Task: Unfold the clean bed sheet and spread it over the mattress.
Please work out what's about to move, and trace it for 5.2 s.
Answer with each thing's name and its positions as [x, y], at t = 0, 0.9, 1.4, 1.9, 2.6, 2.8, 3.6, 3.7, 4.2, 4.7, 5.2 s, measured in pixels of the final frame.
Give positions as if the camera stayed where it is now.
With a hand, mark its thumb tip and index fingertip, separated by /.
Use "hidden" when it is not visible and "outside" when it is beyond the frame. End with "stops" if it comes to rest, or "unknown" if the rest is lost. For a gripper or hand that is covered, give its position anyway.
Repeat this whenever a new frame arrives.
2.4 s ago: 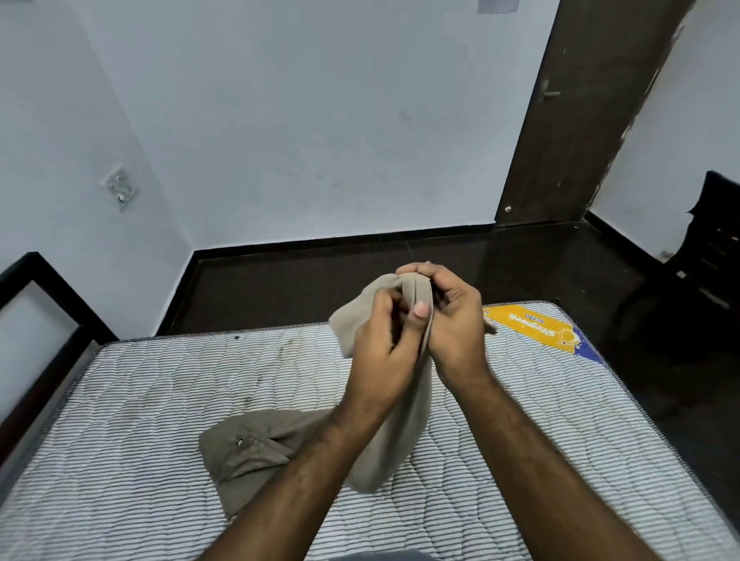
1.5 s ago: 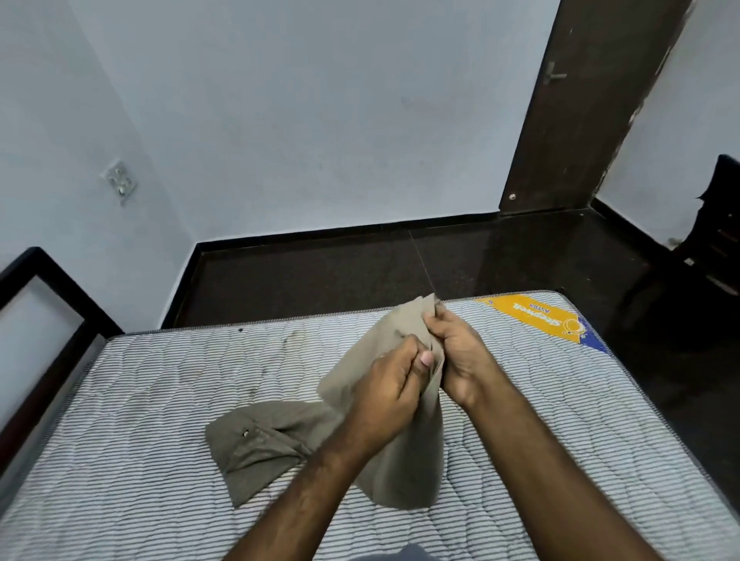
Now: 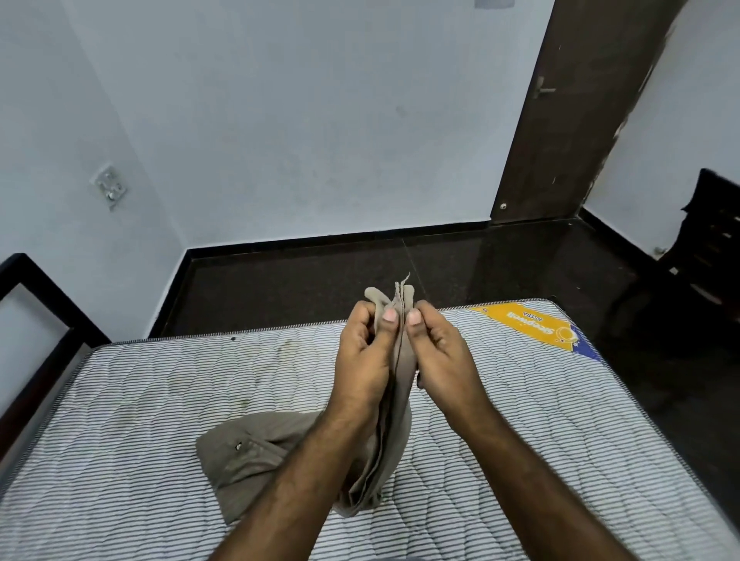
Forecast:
beige bed sheet: [382, 440] [415, 373] [421, 390] [428, 390] [443, 362] [478, 331] [413, 217] [388, 209] [370, 234] [398, 217] [457, 244]
left hand: [396, 308]/[400, 319] [395, 207]/[390, 221] [443, 243]/[436, 259] [449, 254]/[443, 270] [420, 193]/[413, 191] [488, 166]/[475, 144] [349, 83]/[359, 95] [357, 32]/[355, 56] [390, 50]/[375, 87] [369, 123]/[375, 130] [408, 235]/[405, 218]
right hand: [406, 310]/[394, 328] [467, 273]/[475, 254] [459, 247]/[456, 218] [466, 249]/[468, 224] [472, 190]/[465, 196] [483, 98]/[483, 108] [486, 87]/[485, 23] [475, 123]/[476, 38] outside outside outside

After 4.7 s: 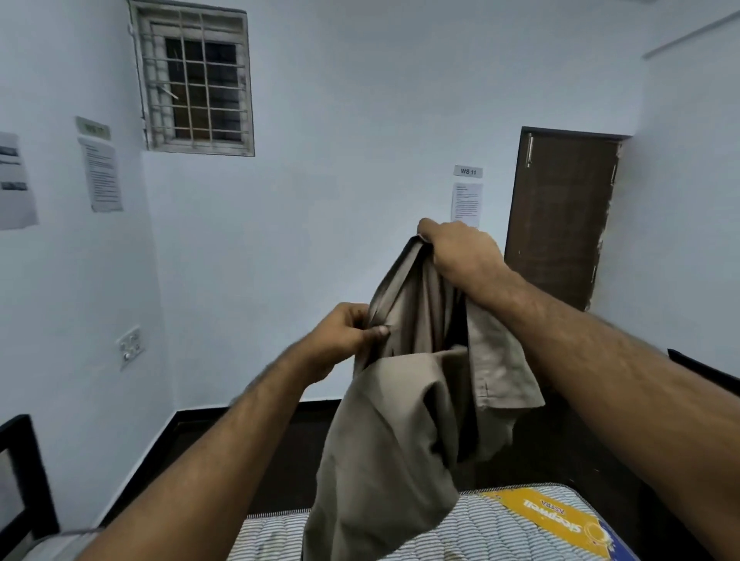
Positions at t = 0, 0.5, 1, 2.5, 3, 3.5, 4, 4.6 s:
beige bed sheet: [410, 399] [460, 425] [412, 381] [376, 460] [424, 440] [396, 467] [401, 421] [395, 455]
left hand: [388, 329]/[392, 333] [419, 416]/[415, 399] [334, 312]/[323, 321] [370, 351]/[327, 369] [318, 393]/[326, 396] [312, 335]/[314, 329] [325, 344]/[334, 349] [350, 328]/[325, 352]
right hand: [448, 247]/[432, 237] [485, 234]/[474, 231] [518, 255]/[500, 250] [438, 319]/[427, 310] [462, 282]/[448, 276] [505, 364]/[497, 369] [484, 311]/[482, 315] [492, 335]/[488, 329]

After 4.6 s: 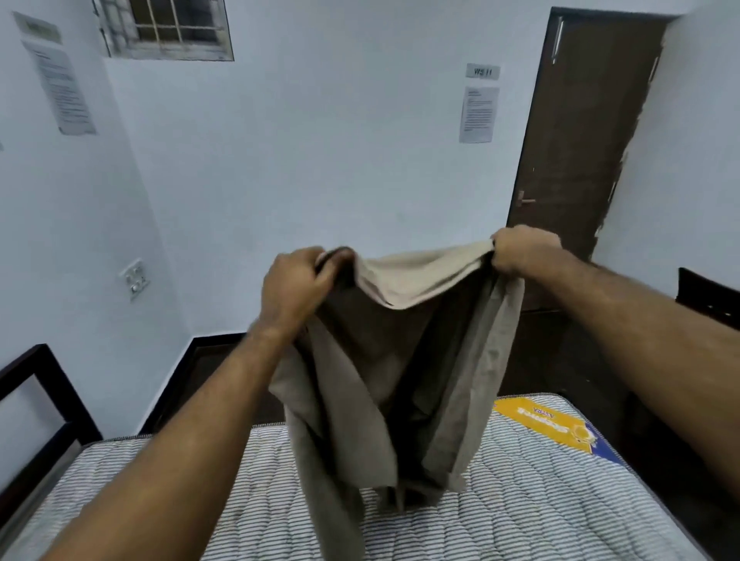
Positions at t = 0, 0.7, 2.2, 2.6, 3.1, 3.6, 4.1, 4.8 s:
beige bed sheet: [393, 376] [375, 374] [366, 388] [404, 379] [373, 382] [361, 371] [370, 388] [368, 446]
left hand: [342, 251]/[318, 277] [311, 269]/[296, 279] [323, 228]/[318, 233] [318, 366]/[312, 358] [261, 215]/[268, 209] [237, 231]/[247, 223] [243, 244]/[260, 235] [317, 313]/[318, 321]
right hand: [499, 255]/[495, 249] [521, 230]/[513, 230] [405, 246]/[395, 251] [434, 198]/[429, 205] [450, 259]/[446, 265] [466, 232]/[470, 243] [458, 269]/[457, 280] [460, 363]/[448, 364]

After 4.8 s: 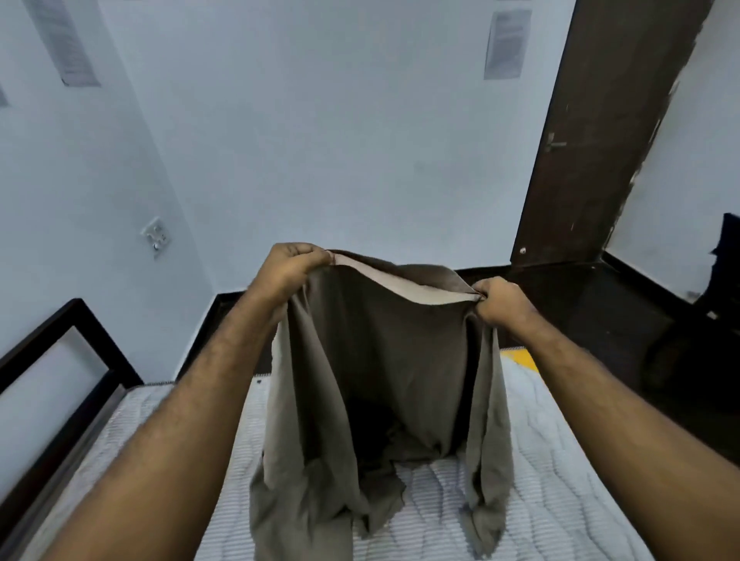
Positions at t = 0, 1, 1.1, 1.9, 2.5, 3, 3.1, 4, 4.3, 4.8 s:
beige bed sheet: [387, 387] [383, 481] [383, 486] [366, 499] [348, 468] [347, 480] [349, 488] [349, 477] [350, 475] [354, 487]
left hand: [334, 259]/[335, 266] [362, 395]/[340, 430] [358, 400]/[339, 437] [293, 411]/[294, 440] [257, 364]/[269, 377] [316, 367]/[293, 352] [362, 409]/[351, 363] [329, 312]/[322, 345] [326, 308]/[327, 344] [352, 323]/[347, 349]
right hand: [481, 309]/[468, 310] [375, 404]/[367, 409] [369, 410]/[359, 413] [373, 437]/[379, 446] [392, 385]/[398, 391] [347, 337]/[365, 354] [317, 355]/[328, 370] [342, 374]/[351, 336] [384, 385]/[380, 357] [372, 380]/[371, 347]

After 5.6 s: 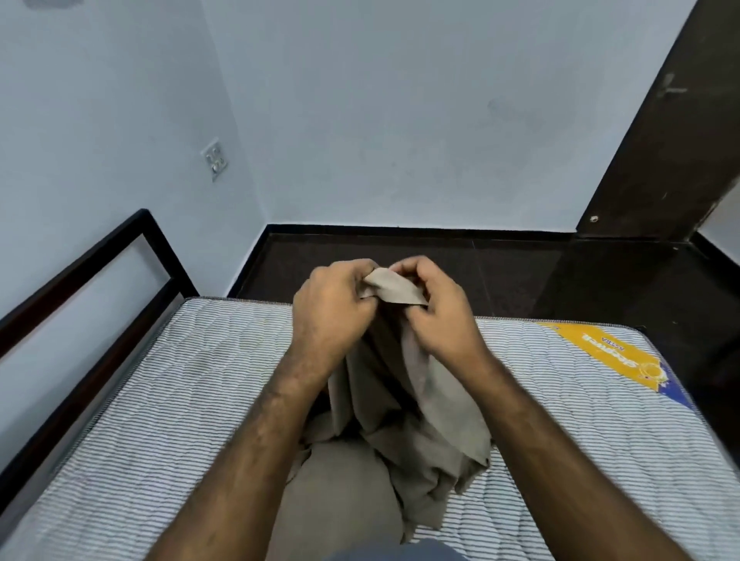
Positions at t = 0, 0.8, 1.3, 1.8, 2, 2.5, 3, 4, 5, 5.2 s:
beige bed sheet: [382, 422] [379, 433] [363, 428] [371, 433] [369, 436] [364, 411] [380, 395] [373, 384] [372, 391] [363, 377]
left hand: [367, 291]/[379, 275] [425, 355]/[393, 236] [377, 249]/[371, 270] [400, 292]/[378, 257] [390, 329]/[381, 289] [356, 206]/[344, 260] [409, 265]/[372, 252] [380, 213]/[375, 226] [403, 275]/[382, 248] [374, 201]/[366, 206]
right hand: [404, 299]/[393, 275] [399, 309]/[382, 287] [369, 388]/[378, 323] [392, 312]/[383, 317] [382, 316]/[366, 309] [385, 362]/[379, 363] [386, 250]/[387, 259] [379, 289]/[397, 297] [375, 252]/[377, 259] [375, 278]/[380, 250]

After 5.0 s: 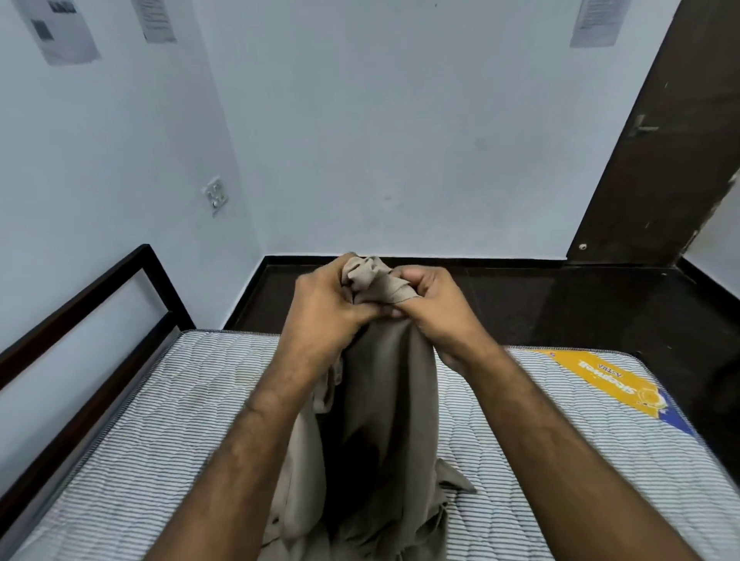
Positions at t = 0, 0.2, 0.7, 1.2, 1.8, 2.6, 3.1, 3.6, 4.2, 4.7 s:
beige bed sheet: [370, 422] [361, 409] [350, 368] [401, 385] [392, 362] [379, 408] [334, 448] [322, 479] [350, 498] [399, 402]
left hand: [398, 308]/[378, 283] [370, 241]/[362, 245] [320, 149]/[318, 160] [431, 251]/[427, 263] [381, 226]/[374, 242] [366, 289]/[368, 292] [320, 317]/[320, 326] [246, 478]/[231, 459] [335, 489]/[295, 462] [394, 401]/[383, 397]
right hand: [371, 287]/[373, 293] [371, 311]/[376, 284] [431, 357]/[425, 366] [431, 231]/[431, 240] [516, 289]/[504, 275] [469, 328]/[457, 320] [365, 451]/[368, 397] [374, 449]/[381, 435] [380, 498]/[409, 463] [419, 397]/[429, 400]

